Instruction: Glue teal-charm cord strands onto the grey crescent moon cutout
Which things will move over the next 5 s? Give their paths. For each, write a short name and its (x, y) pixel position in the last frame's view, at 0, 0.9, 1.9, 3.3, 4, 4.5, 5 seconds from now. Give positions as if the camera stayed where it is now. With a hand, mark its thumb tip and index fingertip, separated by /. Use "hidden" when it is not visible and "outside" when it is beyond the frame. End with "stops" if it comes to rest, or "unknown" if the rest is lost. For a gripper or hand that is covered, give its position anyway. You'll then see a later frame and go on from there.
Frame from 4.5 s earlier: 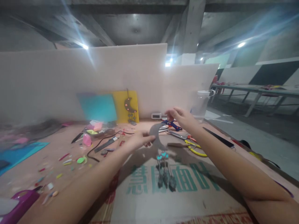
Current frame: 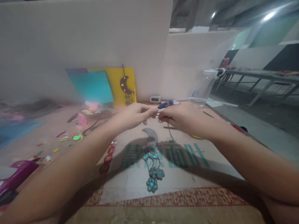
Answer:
grey cord strand: (169, 128) (176, 119) (161, 113) (155, 118) (157, 113) (155, 118) (154, 116)
left hand: (156, 113)/(155, 118) (156, 116)/(151, 122) (158, 112)/(156, 116) (155, 116)/(150, 120) (156, 115)/(153, 120) (159, 112)/(157, 117) (157, 107)/(154, 111)
right hand: (163, 117)/(161, 122) (168, 110)/(170, 114) (163, 117)/(159, 117) (156, 115)/(155, 115) (157, 111)/(158, 115) (153, 120)/(154, 123) (151, 119)/(151, 122)

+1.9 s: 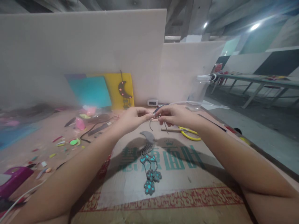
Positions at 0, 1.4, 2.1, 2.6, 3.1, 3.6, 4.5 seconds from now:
grey cord strand: (157, 116) (152, 121) (153, 117) (152, 121) (151, 119) (152, 112) (154, 112)
left hand: (154, 115)/(153, 119) (152, 119)/(147, 124) (153, 118)/(150, 123) (155, 115)/(154, 120) (153, 110)/(151, 114) (148, 106)/(145, 111) (147, 111)/(145, 113)
right hand: (159, 120)/(155, 120) (152, 118)/(152, 118) (154, 115)/(155, 118) (150, 123)/(151, 126) (148, 122)/(148, 125) (153, 114)/(156, 119) (157, 112)/(163, 118)

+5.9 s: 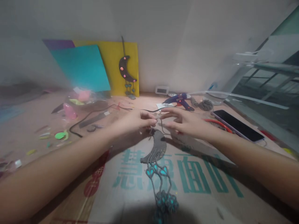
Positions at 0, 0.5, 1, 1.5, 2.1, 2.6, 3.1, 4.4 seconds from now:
grey cord strand: (161, 121) (162, 128) (164, 129) (164, 130) (163, 125) (162, 125) (158, 121) (158, 121)
blue hot glue gun: (178, 99) (178, 99) (178, 99) (178, 99) (184, 95) (185, 106) (178, 124) hidden
left hand: (159, 123)/(155, 126) (156, 124)/(153, 124) (155, 122)/(151, 126) (157, 120)/(153, 125) (156, 122)/(152, 121) (155, 126)/(152, 126) stops
right hand: (164, 124)/(160, 111) (180, 114)/(177, 111) (197, 113)/(193, 113) (187, 109)/(187, 108) (181, 101)/(188, 105) (178, 114)/(179, 117) (173, 129)/(177, 130) unknown

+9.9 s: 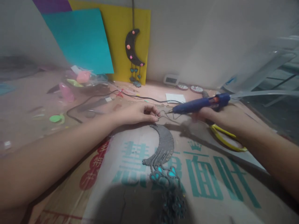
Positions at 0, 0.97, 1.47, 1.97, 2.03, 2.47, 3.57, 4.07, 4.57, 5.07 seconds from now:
grey cord strand: (167, 116) (171, 119) (173, 119) (172, 116) (171, 115) (165, 117) stops
blue hot glue gun: (203, 105) (195, 95) (192, 92) stops
brown-handled pointed craft tool: hidden (199, 114) (194, 112) (203, 101) (216, 98) (195, 122) (189, 127) stops
left hand: (159, 121)/(158, 118) (159, 121)/(154, 120) (159, 120)/(155, 119) (158, 122)/(157, 120) (158, 122)/(156, 120) (159, 121)/(156, 120) (158, 124)/(157, 122) (155, 125)/(157, 123) (155, 124)/(156, 124) (157, 119)/(161, 117)

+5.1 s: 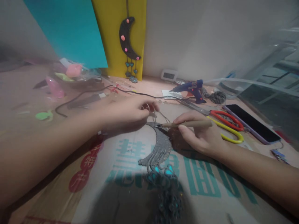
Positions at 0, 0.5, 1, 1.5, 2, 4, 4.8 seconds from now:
grey cord strand: (162, 114) (164, 116) (165, 115) (164, 117) (165, 119) (177, 114) (165, 118)
brown-handled pointed craft tool: (188, 124) (188, 124) (187, 125) (189, 129) (202, 133) (255, 90) (181, 134)
left hand: (154, 115)/(158, 114) (159, 121)/(156, 119) (155, 122)/(156, 123) (155, 123)/(155, 124) (154, 123)/(155, 124) (153, 123)/(154, 123) (156, 118)/(157, 117)
right hand: (177, 127)/(174, 125) (177, 128)/(174, 125) (177, 129)/(173, 126) (178, 133)/(173, 129) (185, 135)/(182, 133) (196, 118)/(195, 108) (182, 130)/(176, 128)

